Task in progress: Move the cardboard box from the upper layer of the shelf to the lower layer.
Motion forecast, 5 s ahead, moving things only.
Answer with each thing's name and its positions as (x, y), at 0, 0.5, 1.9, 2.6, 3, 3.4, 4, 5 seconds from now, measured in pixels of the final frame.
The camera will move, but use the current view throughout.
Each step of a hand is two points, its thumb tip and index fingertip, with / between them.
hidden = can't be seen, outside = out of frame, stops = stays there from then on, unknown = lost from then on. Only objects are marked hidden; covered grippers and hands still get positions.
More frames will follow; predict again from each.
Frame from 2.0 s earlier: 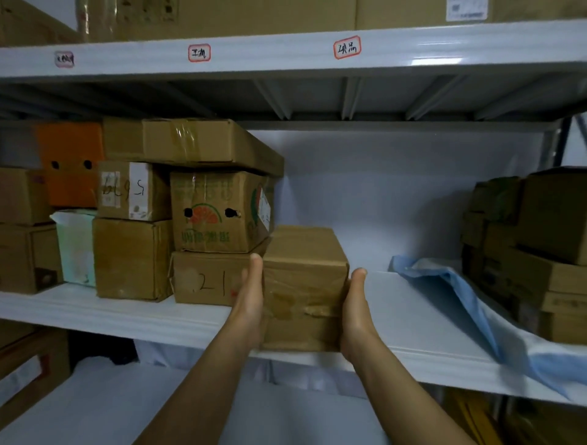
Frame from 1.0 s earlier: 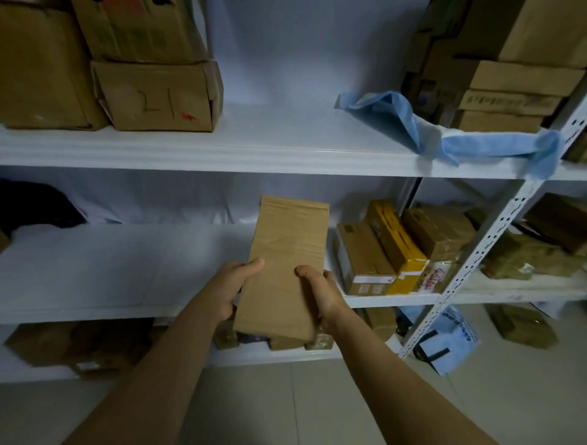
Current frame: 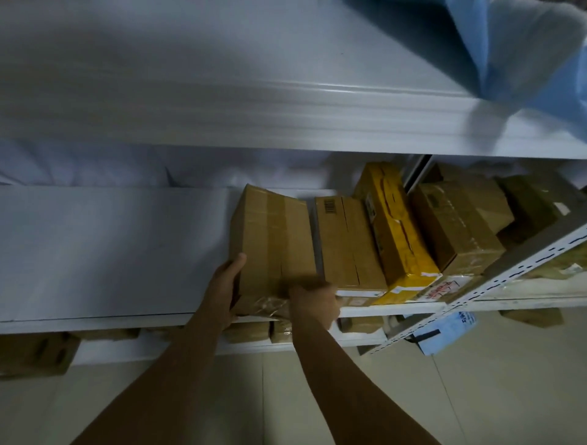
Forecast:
plain brown cardboard box: (272, 252) (284, 249) hidden hidden hidden hidden (266, 220) (266, 220)
long cardboard box labeled 5081: hidden hidden hidden hidden hidden hidden outside (172, 420)
right hand: (294, 288)/(318, 288) (304, 277)/(316, 296) unknown

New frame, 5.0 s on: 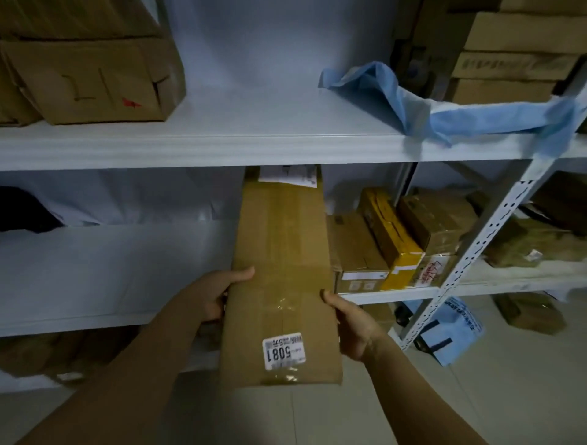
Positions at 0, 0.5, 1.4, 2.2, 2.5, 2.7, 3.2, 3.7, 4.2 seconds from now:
long cardboard box labeled 5081: (283, 280) (353, 225) (356, 225) stops
watermelon-print cardboard box: (83, 17) (83, 17) (83, 17) (83, 17) (83, 17) (83, 17) outside outside (88, 100)
left hand: (263, 273)/(260, 277) (338, 197)/(324, 213) (345, 230)/(328, 226) (196, 191)/(209, 202) outside/(11, 81) outside outside outside outside/(28, 151)
right hand: (315, 294)/(310, 305) (382, 244)/(370, 247) (378, 245)/(369, 253) (229, 183)/(225, 187) (165, 39)/(153, 43) outside outside outside (120, 132)/(190, 144)

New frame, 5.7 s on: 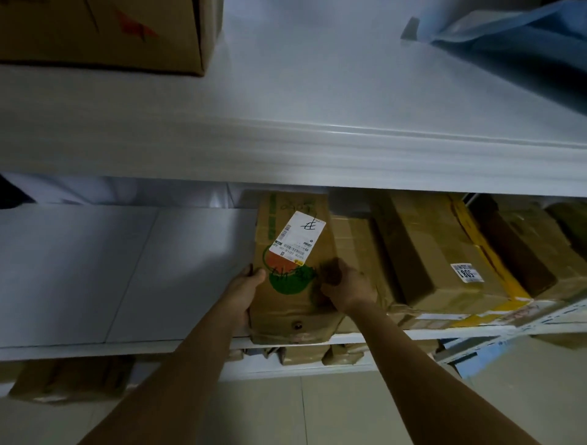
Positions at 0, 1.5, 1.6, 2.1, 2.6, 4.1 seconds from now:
watermelon-print cardboard box: (293, 266) (278, 225) stops
cardboard box marked 21: (105, 33) (105, 33) (105, 33) outside (137, 76) (398, 243)
left hand: (266, 269)/(268, 266) outside outside outside unknown
right hand: (321, 284)/(333, 263) outside outside outside (383, 118)/(319, 153) (462, 211)/(473, 200)

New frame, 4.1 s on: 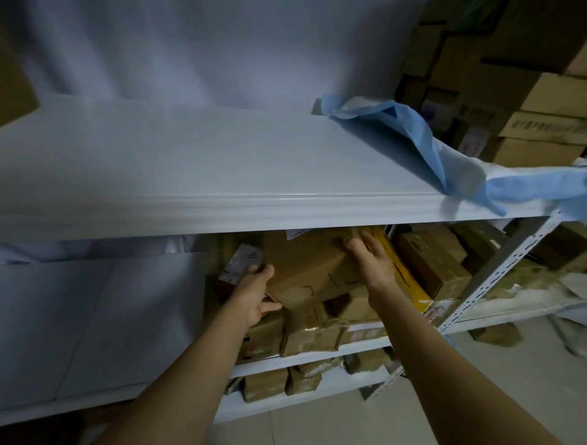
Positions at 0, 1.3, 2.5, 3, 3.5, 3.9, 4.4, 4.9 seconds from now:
cardboard box marked 21: (310, 266) (323, 273) stops
left hand: (273, 268)/(272, 263) (256, 272)/(253, 271) unknown
right hand: (346, 238)/(360, 229) (280, 280)/(273, 278) outside outside outside unknown

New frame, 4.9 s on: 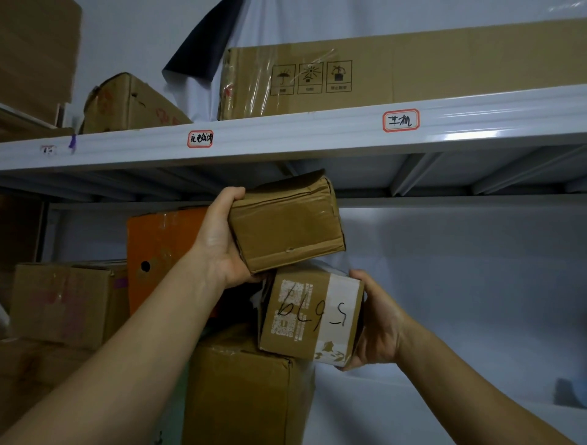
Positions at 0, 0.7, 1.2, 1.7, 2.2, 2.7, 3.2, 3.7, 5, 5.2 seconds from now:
white-striped cardboard box marked 5679: (312, 314) outside hidden hidden hidden hidden hidden outside outside outside
small worn brown cardboard box: (286, 223) outside hidden hidden hidden hidden hidden hidden hidden outside
left hand: (253, 189)/(273, 208) outside unknown
right hand: (343, 277)/(320, 319) outside unknown

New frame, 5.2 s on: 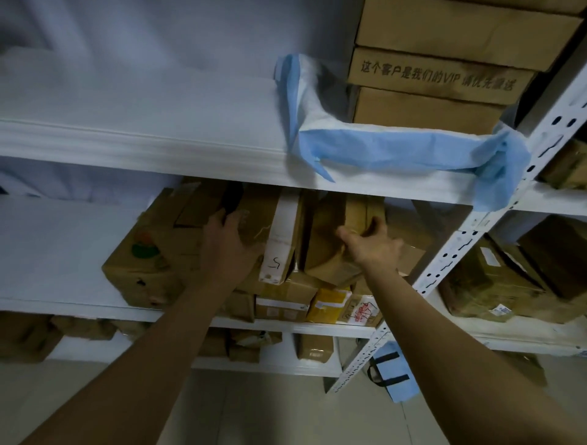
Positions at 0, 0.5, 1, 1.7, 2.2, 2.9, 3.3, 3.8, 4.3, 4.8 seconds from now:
cardboard box marked 21: (191, 229) (191, 229) (209, 232) (223, 232) (221, 233) (239, 231) stops
white-striped cardboard box marked 5679: (273, 237) (295, 236) (296, 238) (293, 239) (293, 231) (287, 239) stops
small worn brown cardboard box: (341, 237) (355, 242) (360, 243) (357, 237) (357, 237) hidden hidden hidden hidden hidden
left hand: (262, 240)/(239, 208) (288, 254)/(270, 210) (223, 203)/(203, 191) (248, 233)/(189, 203) (225, 221)/(162, 213) outside outside outside outside outside
right hand: (339, 226)/(375, 216) (333, 223)/(363, 223) (351, 215)/(363, 212) (293, 230)/(300, 215) (282, 218)/(284, 209) outside outside outside outside outside

